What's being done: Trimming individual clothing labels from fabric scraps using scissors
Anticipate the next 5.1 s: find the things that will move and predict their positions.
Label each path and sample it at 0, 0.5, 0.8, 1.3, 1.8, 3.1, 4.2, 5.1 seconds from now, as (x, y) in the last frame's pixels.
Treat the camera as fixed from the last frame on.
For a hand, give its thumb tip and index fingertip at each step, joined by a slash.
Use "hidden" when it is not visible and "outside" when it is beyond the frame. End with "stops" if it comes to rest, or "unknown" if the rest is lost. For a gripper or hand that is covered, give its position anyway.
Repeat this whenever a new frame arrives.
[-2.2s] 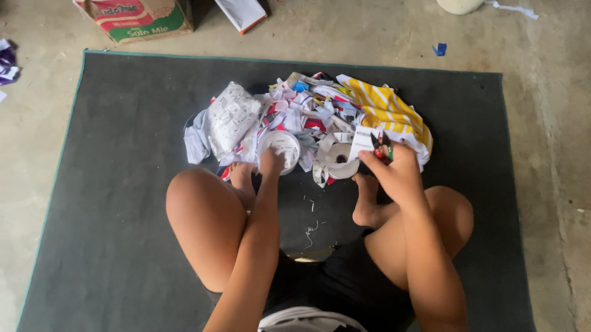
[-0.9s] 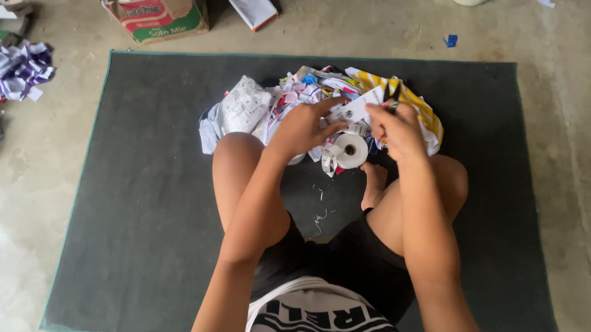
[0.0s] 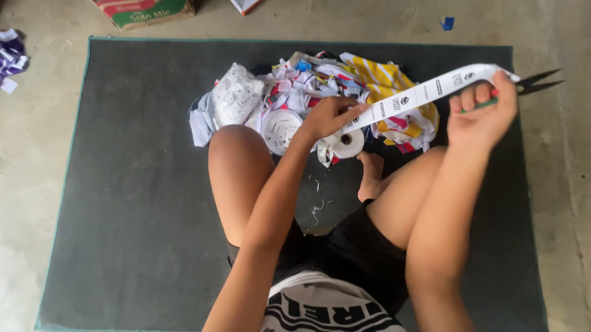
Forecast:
thread snips with red and green handles: (517, 89) (499, 97) (470, 92) (464, 94) (422, 106) (370, 112) (372, 117) (371, 118)
white printed label ribbon on a small roll: (406, 100) (386, 86) (351, 82) (358, 100) (366, 129) (334, 117) (347, 134) (348, 134)
left hand: (365, 107)/(361, 117) (321, 70)/(317, 67) (289, 58)/(274, 38) (320, 82)/(317, 81) (379, 125)/(382, 99) (343, 89)/(342, 69) (354, 129)/(366, 92) (353, 129)/(365, 91)
right hand: (499, 75)/(492, 92) (475, 84)/(482, 101) (445, 84)/(450, 102) (438, 86)/(443, 105) (390, 109)/(408, 128) (348, 120)/(354, 117) (377, 116)/(383, 128) (376, 117)/(380, 129)

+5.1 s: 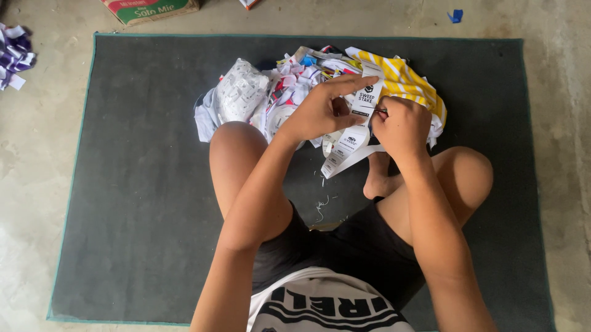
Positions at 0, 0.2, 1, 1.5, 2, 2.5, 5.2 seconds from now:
thread snips with red and green handles: (380, 111) (377, 109) (375, 109) (373, 109) (384, 106) (442, 124) (358, 99)
white printed label ribbon on a small roll: (356, 127) (356, 128) (354, 129) (354, 130) (348, 134) (335, 103) (303, 143)
cut white clothing label: hidden hidden hidden hidden (361, 77) (305, 40) hidden
left hand: (362, 122)/(375, 83) (362, 122)/(376, 82) (362, 121)/(374, 81) (362, 122)/(375, 83) (357, 116)/(368, 71) (320, 86)/(314, 45) (215, 20)/outside
right hand: (385, 110)/(389, 122) (385, 110)/(387, 122) (382, 108)/(383, 118) (379, 109)/(381, 119) (378, 101)/(386, 109) (427, 128)/(438, 135) (351, 111)/(351, 105)

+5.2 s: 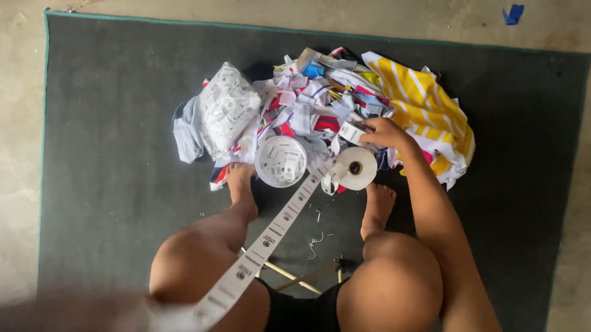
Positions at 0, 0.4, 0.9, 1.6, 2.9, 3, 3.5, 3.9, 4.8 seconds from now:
thread snips with red and green handles: (367, 127) (387, 157) (431, 161) (362, 140) (432, 225) (444, 216) (385, 236) (401, 229) (580, 288)
white printed label ribbon on a small roll: (286, 217) (343, 164) (361, 187) (319, 186) (343, 251) (349, 281) outside (353, 241) (435, 251)
cut white clothing label: hidden hidden hidden hidden hidden hidden outside (287, 248) (295, 187)
left hand: (139, 100)/(135, 57) (303, 159)/(326, 128) (314, 192)/(317, 187) (285, 210)/(298, 197) (326, 265)/(346, 243) (337, 302)/(362, 271) (354, 313)/(354, 300) (334, 213)/(333, 191) (290, 211)/(291, 192)
right hand: (356, 143)/(357, 131) (382, 182)/(362, 158) (432, 189)/(420, 164) (361, 152)/(362, 139) (396, 216)/(396, 203) (383, 215)/(393, 210) (356, 258)/(377, 256) (373, 226)/(385, 226) (517, 256)/(531, 289)

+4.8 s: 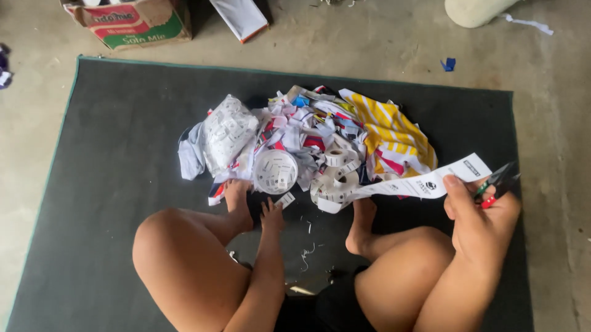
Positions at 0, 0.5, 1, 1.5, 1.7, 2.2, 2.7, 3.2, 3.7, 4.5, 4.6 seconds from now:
thread snips with red and green handles: (491, 187) (477, 182) (482, 179) (444, 164) (411, 164) (409, 169) (395, 157) (384, 173) (361, 189) (354, 182) (350, 189)
white printed label ribbon on a small roll: (397, 187) (389, 189) (398, 186) (381, 185) (364, 186) (363, 194) (347, 218) (331, 207) (334, 213) (333, 209) (331, 216)
cut white clothing label: (285, 200) (295, 216) (299, 194) hidden hidden hidden hidden hidden hidden hidden hidden
left hand: (281, 223)/(282, 205) (291, 224)/(288, 215) (298, 198)/(300, 188) (294, 167)/(282, 163) (325, 136)/(320, 132) (353, 213)/(352, 163) (347, 221)/(362, 199) (335, 207)/(336, 171) (343, 210)/(346, 178) stops
right hand: (451, 176)/(464, 198) (437, 173)/(449, 196) (442, 169)/(448, 181) (409, 164)/(418, 171) (377, 167)/(388, 170) (369, 170)/(384, 185) (376, 167)/(384, 163) (370, 179)/(382, 174) (361, 184)/(367, 195) (354, 185)/(365, 196) (354, 185)/(365, 196)

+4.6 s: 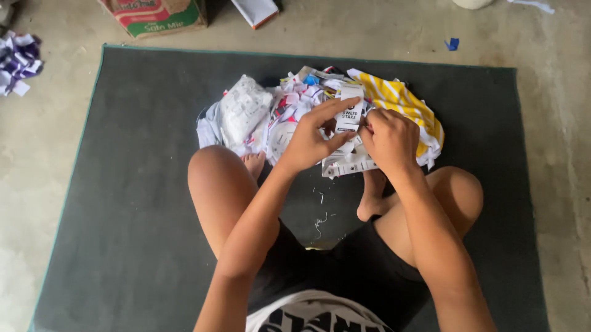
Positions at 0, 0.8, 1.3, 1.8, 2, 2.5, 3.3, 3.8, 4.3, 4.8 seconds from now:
thread snips with red and green handles: (361, 124) (359, 120) (362, 118) (370, 121) (384, 118) (399, 122) (402, 128) (428, 113) (422, 99) (424, 103)
white printed label ribbon on a small roll: (345, 135) (346, 131) (347, 132) (341, 137) (353, 132) (362, 133) (363, 134) (383, 115) (377, 116) (366, 128)
cut white clothing label: hidden hidden (353, 101) (337, 85) (321, 74) (284, 140) hidden hidden hidden hidden
left hand: (353, 130)/(357, 95) (354, 130)/(359, 95) (354, 131)/(360, 94) (345, 113)/(339, 78) (318, 99)/(319, 90) (288, 147)/(284, 140) (308, 157)/(297, 149) (362, 79)/(388, 89) (378, 132)/(383, 98) (369, 122)/(377, 81)
right hand: (364, 120)/(375, 128) (369, 118)/(373, 124) (367, 119)/(371, 122) (348, 135)/(350, 132) (360, 128)/(363, 125) (371, 129)/(375, 129) (374, 132)/(375, 131) (395, 113)/(399, 111) (391, 101)/(395, 98) (402, 91)/(403, 99)

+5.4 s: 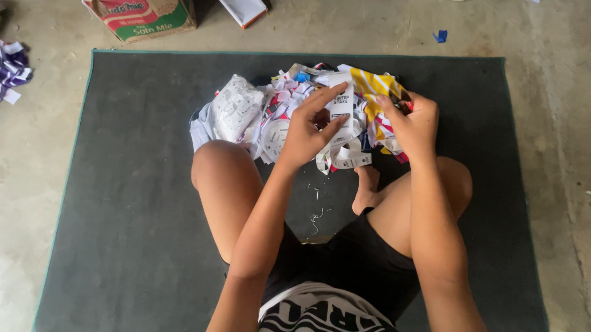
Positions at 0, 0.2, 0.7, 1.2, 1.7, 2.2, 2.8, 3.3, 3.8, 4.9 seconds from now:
thread snips with red and green handles: (404, 105) (393, 109) (362, 124) (395, 99) (397, 108) (364, 123) (359, 123) (358, 123) stops
white printed label ribbon on a small roll: (343, 120) (344, 117) (343, 127) (354, 131) (344, 139) stops
left hand: (344, 117)/(346, 86) (346, 125)/(347, 90) (350, 134)/(352, 94) (353, 149)/(368, 115) (351, 144)/(360, 106) (348, 137)/(353, 99) (348, 139)/(354, 101) stops
right hand: (377, 94)/(390, 111) (369, 106)/(385, 121) (362, 124)/(367, 124) (370, 103)/(376, 108) (374, 101)/(378, 103) (361, 123)/(371, 130) (364, 123)/(369, 132) (364, 122)/(368, 130) (362, 121)/(367, 128) (360, 123)/(361, 125)

